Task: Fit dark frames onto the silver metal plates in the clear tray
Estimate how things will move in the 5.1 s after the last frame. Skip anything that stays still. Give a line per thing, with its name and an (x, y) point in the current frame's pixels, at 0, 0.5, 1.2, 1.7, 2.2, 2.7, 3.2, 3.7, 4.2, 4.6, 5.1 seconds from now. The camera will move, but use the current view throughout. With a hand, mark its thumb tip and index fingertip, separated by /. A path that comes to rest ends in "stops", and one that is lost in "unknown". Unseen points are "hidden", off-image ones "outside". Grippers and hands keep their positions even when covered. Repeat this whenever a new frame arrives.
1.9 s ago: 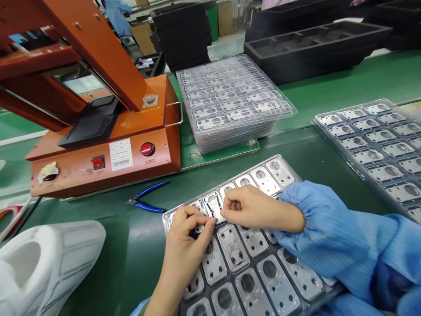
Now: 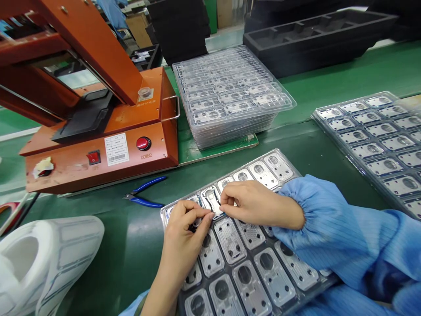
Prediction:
silver metal plate: (212, 202) (212, 202) (212, 202) (212, 202) (207, 199) (201, 199) (201, 208) (199, 219) (198, 225) (198, 232) (198, 231)
thin dark frame: (212, 204) (211, 203) (212, 203) (212, 203) (207, 202) (202, 204) (201, 211) (199, 220) (198, 227) (198, 233) (198, 231)
left hand: (210, 214)/(212, 215) (210, 214)/(210, 215) (210, 214)/(210, 215) (210, 214)/(208, 215) (202, 215)/(205, 217) (192, 220)/(185, 200) (199, 222)/(201, 218) (192, 224)/(195, 227) (185, 226)/(193, 220) (181, 232)/(193, 228) (179, 228)/(192, 226)
right hand: (225, 205)/(227, 208) (226, 204)/(229, 207) (225, 204)/(229, 207) (222, 209)/(227, 206) (221, 205)/(223, 204) (218, 217)/(223, 216) (217, 220)/(221, 219) (216, 230)/(220, 227) (216, 235)/(220, 232) (215, 242)/(219, 237) (216, 235)/(218, 235)

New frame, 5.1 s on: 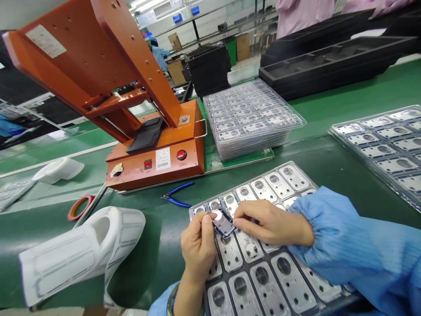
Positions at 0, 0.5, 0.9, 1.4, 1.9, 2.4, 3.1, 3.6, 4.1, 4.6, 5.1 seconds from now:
silver metal plate: (221, 222) (221, 222) (229, 230) (236, 240) (238, 241) (241, 243) (236, 242) (233, 230) (231, 220) (226, 211) (224, 207)
thin dark frame: (221, 222) (221, 222) (229, 230) (236, 240) (238, 241) (241, 243) (236, 242) (233, 230) (231, 220) (226, 211) (224, 207)
left hand: (207, 217)/(216, 219) (206, 216)/(214, 220) (215, 219)/(222, 228) (223, 223)/(229, 237) (226, 228)/(232, 242) (229, 227)/(232, 241) (225, 224)/(231, 237) (220, 219)/(226, 222) (219, 215)/(224, 215) (222, 215)/(222, 212) (224, 215)/(222, 207)
right hand: (236, 225)/(237, 228) (233, 226)/(237, 227) (232, 225)/(235, 224) (230, 221)/(236, 228) (229, 230)/(237, 234) (233, 229)/(238, 233) (238, 225)/(239, 228) (235, 218)/(239, 223) (238, 219)/(237, 214) (239, 219)/(231, 211) (236, 224)/(225, 207)

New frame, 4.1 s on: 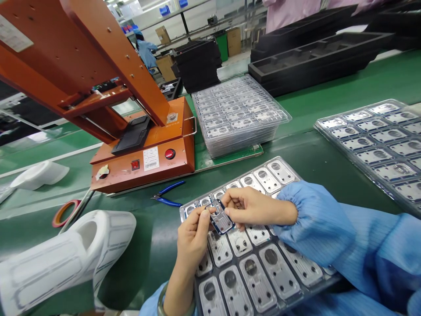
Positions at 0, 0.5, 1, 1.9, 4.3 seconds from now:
silver metal plate: (220, 217) (215, 209) (213, 205) (220, 206) (220, 205)
thin dark frame: (220, 217) (215, 209) (213, 205) (220, 206) (220, 205)
left hand: (208, 213)/(214, 212) (210, 213)/(211, 210) (213, 213)/(211, 205) (217, 215)/(218, 203) unknown
right hand: (226, 215)/(225, 211) (227, 215)/(220, 209) (224, 220)/(214, 205) (228, 199)/(223, 201) (222, 203)/(217, 206)

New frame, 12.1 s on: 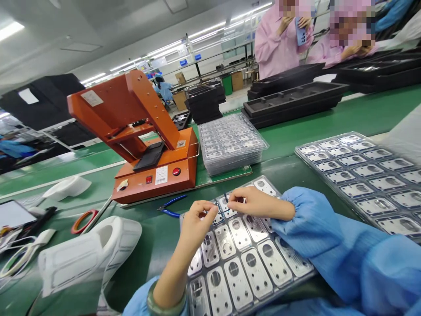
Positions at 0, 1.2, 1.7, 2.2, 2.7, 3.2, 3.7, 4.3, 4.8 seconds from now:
left hand: (218, 206)/(216, 211) (220, 206)/(218, 208) (220, 208)/(220, 213) (223, 212)/(224, 217) stops
right hand: (230, 204)/(232, 208) (230, 204)/(231, 207) (233, 203)/(235, 207) (236, 207)/(239, 212) (236, 207)/(239, 212) (236, 207)/(240, 212) (236, 207)/(238, 211) (235, 208)/(239, 212) (235, 210)/(240, 213)

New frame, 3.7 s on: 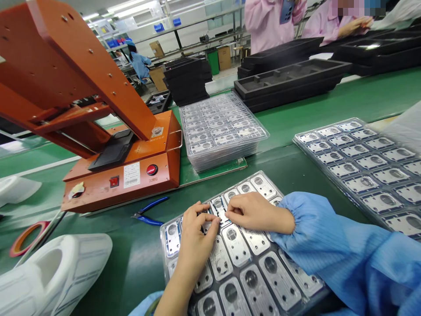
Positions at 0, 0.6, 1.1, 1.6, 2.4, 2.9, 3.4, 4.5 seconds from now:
silver metal plate: (220, 211) (220, 211) (220, 211) (220, 211) (220, 211) (218, 205) (220, 201) (215, 205)
left hand: (215, 219)/(217, 223) (215, 220)/(216, 222) (215, 221)/(216, 222) (215, 224)/(217, 223) (215, 222)/(217, 222) (216, 223)/(216, 218) (217, 228)/(218, 213) (218, 219)/(222, 218)

